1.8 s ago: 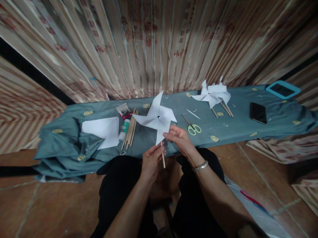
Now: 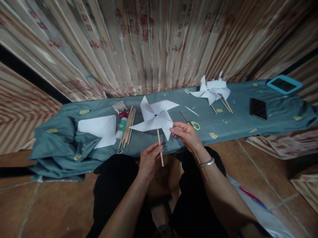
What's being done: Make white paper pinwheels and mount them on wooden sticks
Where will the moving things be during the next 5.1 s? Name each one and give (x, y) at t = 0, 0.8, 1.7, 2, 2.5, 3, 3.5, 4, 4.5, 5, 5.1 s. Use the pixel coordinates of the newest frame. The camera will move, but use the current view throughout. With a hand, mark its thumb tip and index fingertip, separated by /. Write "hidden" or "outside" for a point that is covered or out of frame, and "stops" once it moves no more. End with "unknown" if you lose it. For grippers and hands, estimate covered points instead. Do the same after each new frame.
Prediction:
white paper pinwheel on a wooden stick: (156, 116) (157, 116) (163, 118) (161, 117) (158, 116) (157, 116) (157, 116) (159, 116) (164, 119) (161, 118) (161, 118)
right hand: (169, 130)/(170, 126) (163, 135)/(163, 131) (187, 116)/(187, 114) (182, 120)/(183, 117) (175, 127)/(177, 122) (167, 134)/(169, 127) (162, 137)/(164, 131) (159, 138)/(163, 136) (182, 119)/(182, 114) (178, 123)/(178, 119) (177, 124)/(178, 119)

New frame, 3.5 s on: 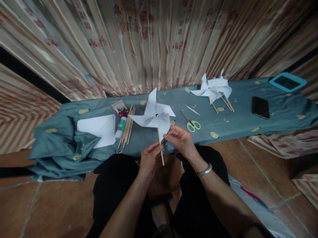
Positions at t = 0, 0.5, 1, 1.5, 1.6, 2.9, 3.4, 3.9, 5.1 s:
white paper pinwheel on a wooden stick: (157, 115) (158, 116) (164, 118) (161, 118) (161, 118) (160, 117) (159, 117) (159, 117) (162, 118)
left hand: (166, 145)/(162, 141) (166, 146)/(162, 142) (169, 148)/(166, 144) (167, 147)/(164, 144) (167, 147)/(164, 144) (168, 146)/(164, 143) (168, 147)/(164, 143) (168, 146)/(164, 142) (171, 149)/(166, 144)
right hand: (162, 137)/(164, 130) (159, 138)/(163, 136) (183, 118)/(182, 114) (178, 122)/(179, 118) (177, 123)/(178, 119) (171, 130)/(171, 124) (168, 132)/(169, 126) (164, 136)/(164, 129) (160, 141)/(164, 144)

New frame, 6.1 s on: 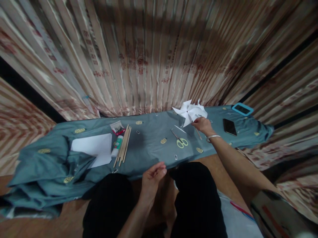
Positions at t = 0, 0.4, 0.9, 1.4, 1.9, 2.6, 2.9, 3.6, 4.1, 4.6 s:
left hand: (168, 170)/(163, 163) (168, 171)/(164, 165) (166, 173)/(163, 166) (165, 172)/(163, 166) (160, 173)/(159, 167) (117, 170)/(121, 167) (105, 167)/(109, 159) (98, 158)/(101, 160) (95, 159)/(95, 164) (95, 160)/(94, 161)
right hand: (192, 123)/(194, 124) (192, 120)/(194, 121) (190, 120)/(193, 120) (191, 119)/(195, 119) (171, 138)/(171, 138) (145, 156)/(143, 155) stops

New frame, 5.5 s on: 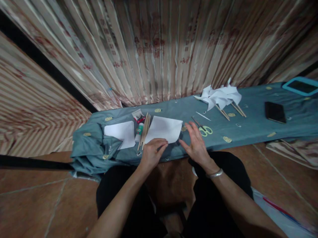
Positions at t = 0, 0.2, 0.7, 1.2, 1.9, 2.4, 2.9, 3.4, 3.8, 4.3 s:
square sheet of white paper: (163, 130) (172, 136) (173, 133) (171, 132) (168, 133) (169, 133) (170, 132) stops
left hand: (167, 144)/(170, 145) (178, 148)/(180, 149) (167, 146)/(168, 139) (167, 147)/(173, 137) (173, 152)/(173, 139) (174, 153)/(172, 139) (172, 152)/(172, 140) (159, 161)/(160, 148) (160, 161)/(160, 147) (162, 158)/(162, 146)
right hand: (181, 140)/(184, 124) (185, 145)/(181, 138) (186, 138)/(184, 138) (180, 130)/(179, 130) (177, 129)/(176, 129) (177, 128)/(176, 125) (176, 135)/(179, 126) (190, 132)/(191, 125) (193, 132)/(190, 125) (187, 132)/(186, 129)

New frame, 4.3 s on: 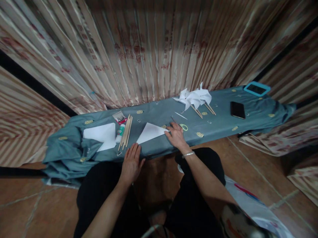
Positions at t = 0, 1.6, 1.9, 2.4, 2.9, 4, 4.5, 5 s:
square sheet of white paper: (151, 133) (146, 138) (146, 137) (150, 137) stops
left hand: (142, 157)/(141, 146) (143, 143)/(146, 135) (146, 143)/(151, 142) (145, 146)/(151, 143) (147, 147)/(153, 145) (142, 144)/(141, 136) (154, 151)/(155, 140) (154, 151)/(154, 140)
right hand: (165, 131)/(165, 128) (158, 141)/(158, 141) (157, 138)/(155, 133) (160, 139)/(162, 128) (164, 142)/(156, 136) (161, 137)/(160, 137) (160, 135)/(158, 135) (160, 135)/(158, 135)

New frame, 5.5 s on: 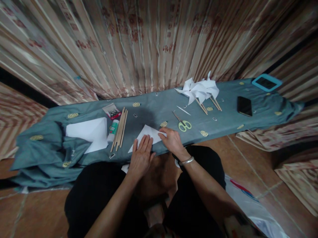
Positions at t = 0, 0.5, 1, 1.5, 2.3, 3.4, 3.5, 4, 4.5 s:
square sheet of white paper: (148, 136) (148, 135) (148, 135) (149, 137) (148, 138) (149, 138) (149, 137) (150, 133) (153, 142)
left hand: (152, 151)/(153, 139) (152, 151)/(153, 139) (150, 152)/(151, 139) (139, 158)/(140, 144) (131, 165)/(132, 150) (133, 164)/(132, 149) (134, 163)/(133, 149) (138, 150)/(134, 135) (142, 142)/(142, 139)
right hand: (159, 133)/(158, 132) (154, 140)/(157, 130) (154, 140)/(158, 129) (165, 136)/(163, 128) (171, 138)/(163, 130) (163, 135)/(161, 135) (164, 135)/(162, 136) (166, 133)/(164, 132) (166, 137)/(164, 137)

